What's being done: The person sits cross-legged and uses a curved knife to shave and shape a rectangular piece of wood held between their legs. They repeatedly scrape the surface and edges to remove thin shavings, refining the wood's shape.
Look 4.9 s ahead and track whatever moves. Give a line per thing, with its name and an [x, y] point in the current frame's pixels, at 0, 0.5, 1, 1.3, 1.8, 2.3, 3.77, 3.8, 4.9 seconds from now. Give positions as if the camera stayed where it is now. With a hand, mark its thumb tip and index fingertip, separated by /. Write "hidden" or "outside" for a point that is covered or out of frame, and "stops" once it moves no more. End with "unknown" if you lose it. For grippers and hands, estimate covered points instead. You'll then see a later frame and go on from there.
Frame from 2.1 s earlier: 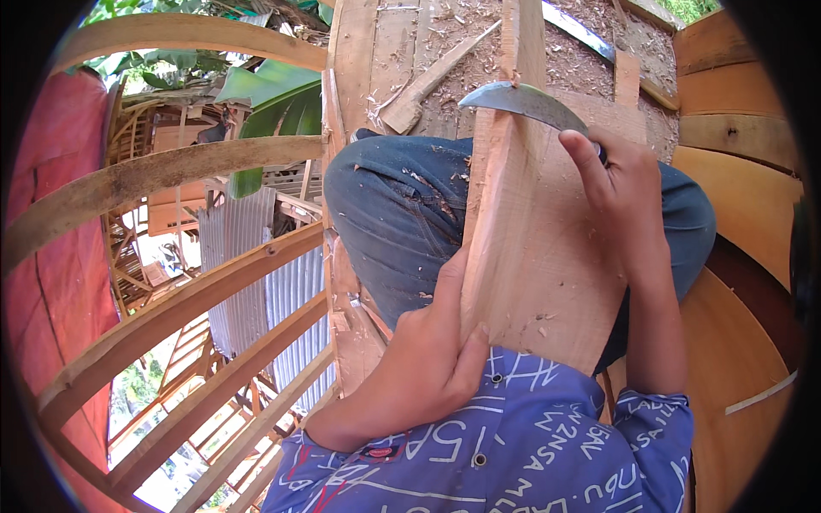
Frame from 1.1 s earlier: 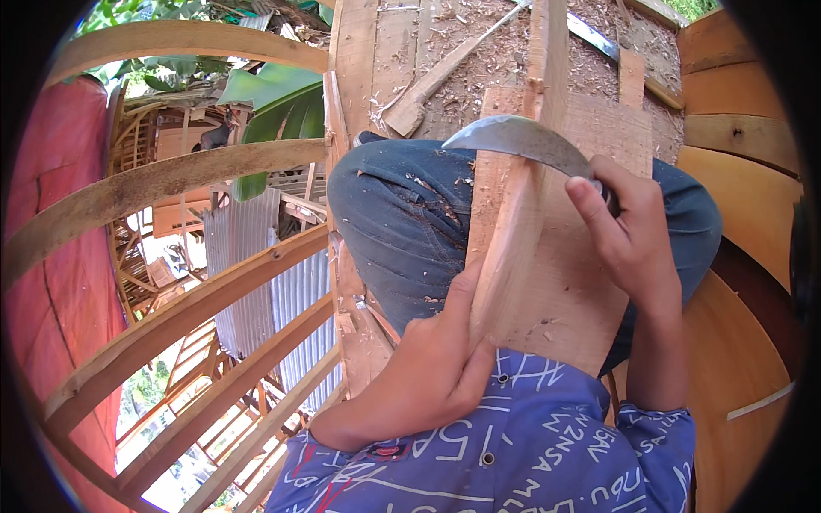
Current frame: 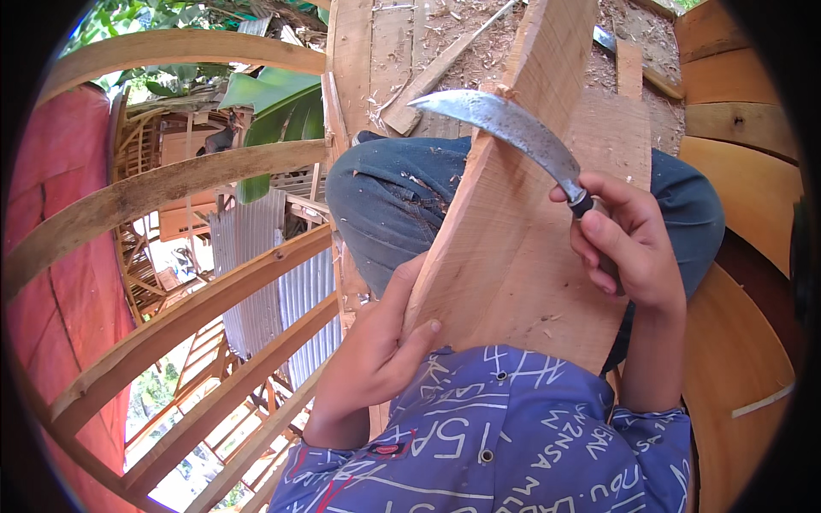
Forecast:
curved knife: [541, 145] [546, 142] [553, 142] [583, 110] [678, 129] [666, 204] [617, 197] [612, 186] [593, 102]
rectangular wooden plank with a knot: [500, 173] [498, 175] [504, 170] [506, 176] [514, 173] [526, 193] [507, 186] [507, 185] [513, 158]
left hand: [433, 330]/[434, 258] [432, 330]/[431, 255] [437, 327]/[434, 254] [434, 324]/[431, 252] [405, 330]/[433, 264] [428, 327]/[449, 262] [395, 331]/[424, 227] [395, 331]/[424, 226] [409, 270]/[387, 192]
right hand: [595, 200]/[564, 175] [587, 205]/[559, 187] [584, 219]/[562, 191] [589, 180]/[592, 145] [636, 203]/[646, 191] [648, 242]/[643, 253] [586, 226]/[586, 229] [580, 226]/[580, 223] [541, 161]/[542, 132]

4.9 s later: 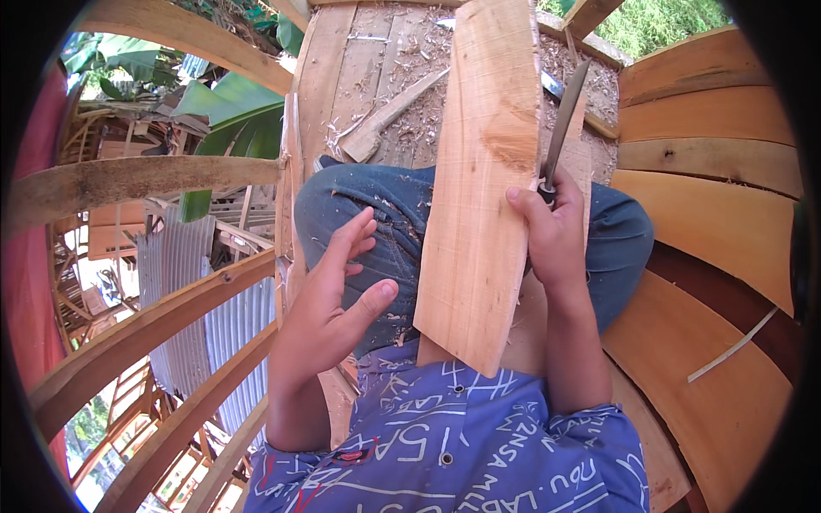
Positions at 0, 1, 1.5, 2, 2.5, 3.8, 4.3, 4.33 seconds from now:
curved knife: [557, 144] [695, 199] [583, 212] [505, 251] [517, 212] [479, 233] [619, 123] [612, 128]
rectangular wooden plank with a knot: [485, 186] [451, 241] [463, 232] [473, 226] [458, 216] [448, 206] [442, 208] [441, 207]
left hand: [393, 282]/[367, 210] [373, 243]/[349, 213] [348, 319]/[325, 309] [374, 315]/[351, 307] [378, 317]/[370, 303] [378, 320]/[368, 318] stops
right hand: [510, 189]/[510, 165] [686, 223]/[659, 241] [586, 240]/[583, 267] [505, 273]/[534, 279] [537, 227]/[554, 247] [485, 255]/[527, 257] [596, 146]/[603, 187] [592, 151]/[602, 190]

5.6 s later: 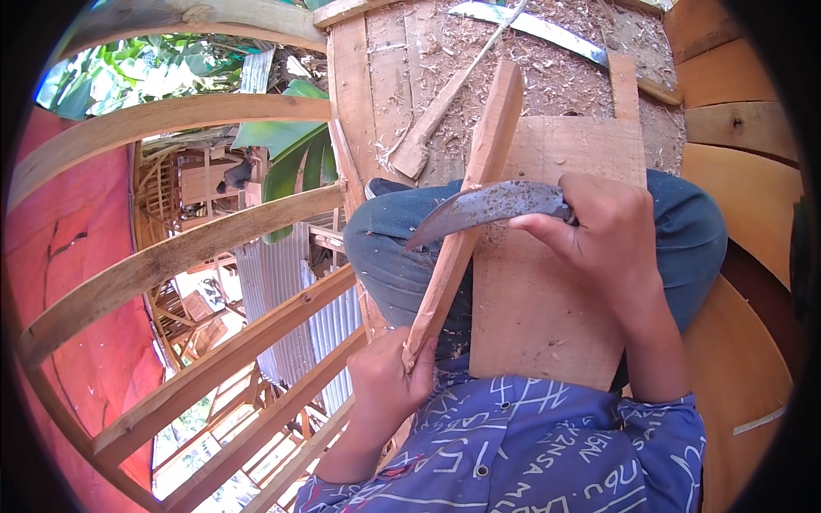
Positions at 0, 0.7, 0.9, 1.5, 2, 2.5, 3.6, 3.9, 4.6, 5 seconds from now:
curved knife: [511, 199] [509, 179] [638, 18] [576, 38] [492, 146] [468, 186] [557, 20] [451, 161] outside [497, 148]
rectangular wooden plank with a knot: [468, 221] [462, 217] [497, 226] [466, 211] [455, 208] [448, 219] [447, 212] [436, 214] [461, 219] [471, 209]
left hand: [432, 340]/[420, 346] [435, 336]/[423, 345] [440, 347]/[426, 359] [438, 339]/[426, 347] [436, 338]/[426, 341] [426, 338]/[418, 325] [427, 342]/[418, 327] [425, 335]/[416, 321] [444, 344]/[437, 343] [454, 342]/[439, 344]
right hand: [514, 219]/[577, 216] [515, 195]/[579, 193] [624, 58]/[645, 114] [574, 74]/[618, 123] [514, 136]/[572, 152] [472, 211]/[529, 187] [548, 58]/[587, 100] [455, 182]/[522, 153] [535, 21]/[585, 71] [498, 173]/[565, 155]

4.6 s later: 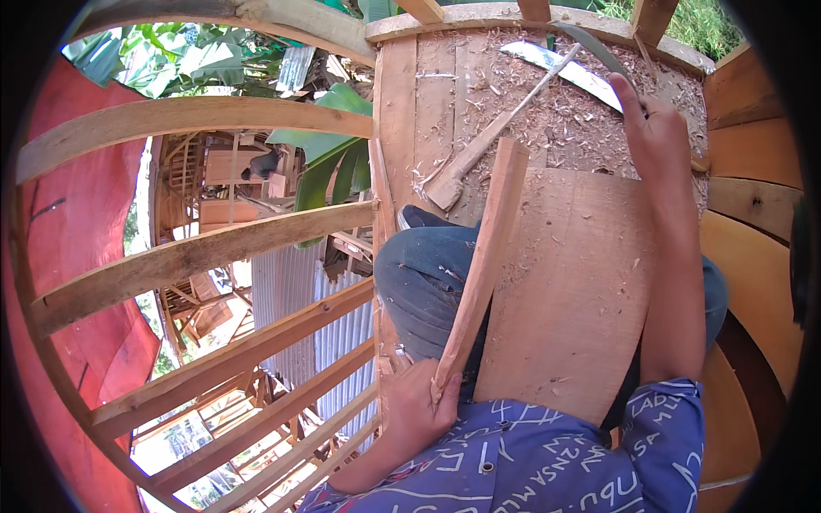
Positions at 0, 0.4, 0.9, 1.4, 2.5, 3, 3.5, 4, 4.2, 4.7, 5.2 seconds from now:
curved knife: [603, 55] [532, 211] [538, 287] [618, 190] [725, 238] [680, 294] [639, 326] [652, 318] [746, 253] [680, 326] [649, 274]
rectangular wooden plank with a knot: [488, 263] [498, 257] [517, 267] [525, 270] [532, 325] [539, 329] [539, 332] [541, 332] [541, 329] [531, 338] [482, 298]
left hand: [455, 373]/[447, 372] [463, 373]/[450, 373] [477, 378]/[464, 347] [485, 386]/[475, 344] [504, 405]/[495, 356] [509, 409]/[504, 359] [509, 408]/[503, 359] [507, 408]/[504, 360] [508, 410]/[501, 361] [488, 398]/[459, 327] [419, 374]/[413, 358]
right hand: [588, 93]/[624, 143] [529, 235]/[591, 225] [540, 298]/[605, 287] [616, 228]/[660, 244] [705, 286]/[720, 339] [664, 314]/[693, 351] [640, 334]/[670, 361] [669, 319]/[688, 349] [731, 281]/[722, 331] [605, 338]/[617, 303] [614, 294]/[600, 289]

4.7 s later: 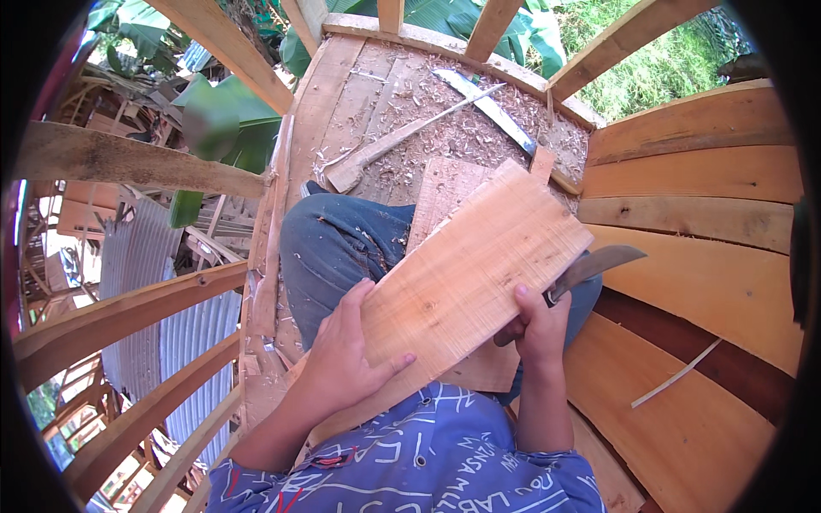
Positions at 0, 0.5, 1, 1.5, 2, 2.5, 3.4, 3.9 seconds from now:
curved knife: [580, 271] [552, 233] [413, 253] [396, 260] [399, 252] [474, 196] [403, 287] [402, 254]
rectangular wooden plank with a knot: [449, 292] [412, 246] [391, 238] [396, 241] [405, 233] [407, 229] [403, 239] [400, 235]
left hand: [411, 358]/[370, 290] [341, 330]/[329, 316] [338, 327]/[325, 310] [349, 336]/[334, 323] [355, 335]/[342, 327] [356, 336]/[344, 330] [354, 355]/[340, 332] [352, 363]/[339, 337]
right hand: [519, 285]/[520, 264] [525, 247]/[508, 248] [431, 303]/[429, 266] [429, 283]/[443, 269] [425, 296]/[435, 277] [458, 268]/[471, 256] [423, 311]/[434, 292] [430, 279]/[428, 256]

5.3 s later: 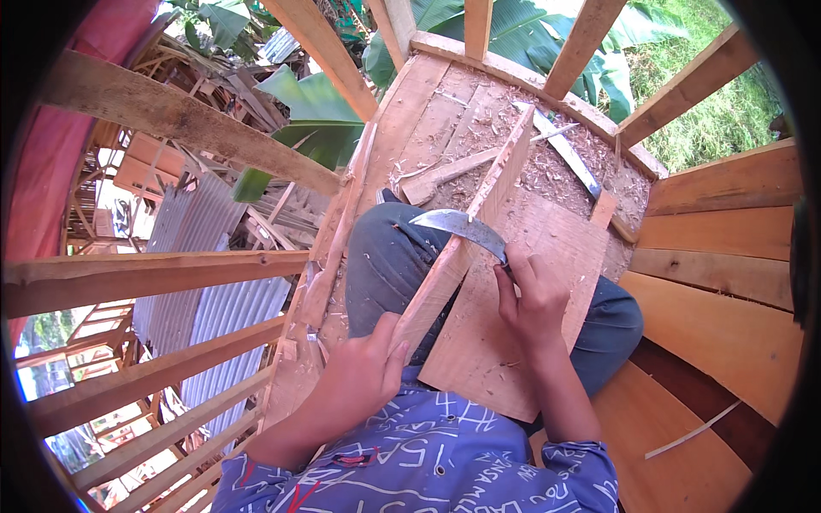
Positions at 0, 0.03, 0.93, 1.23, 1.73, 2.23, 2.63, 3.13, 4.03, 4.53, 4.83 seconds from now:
curved knife: [480, 233] [474, 243] [481, 251] [505, 267] [489, 280] [513, 272] [513, 279] [515, 263] [547, 256] [484, 297] [511, 268]
rectangular wooden plank with a knot: [464, 244] [463, 246] [470, 237] [501, 250] stops
left hand: [404, 352]/[397, 333] [403, 353]/[396, 335] [375, 339]/[373, 316] [389, 334]/[391, 313] [393, 335]/[396, 313] stops
right hand: [502, 266]/[508, 246] [503, 267]/[508, 247] [491, 303]/[502, 275] [506, 317]/[524, 291] [496, 337]/[505, 309] [519, 329]/[517, 313] [515, 322]/[530, 302] [507, 330]/[508, 311] [533, 318]/[528, 308] [503, 342]/[505, 323] [522, 323]/[522, 307]

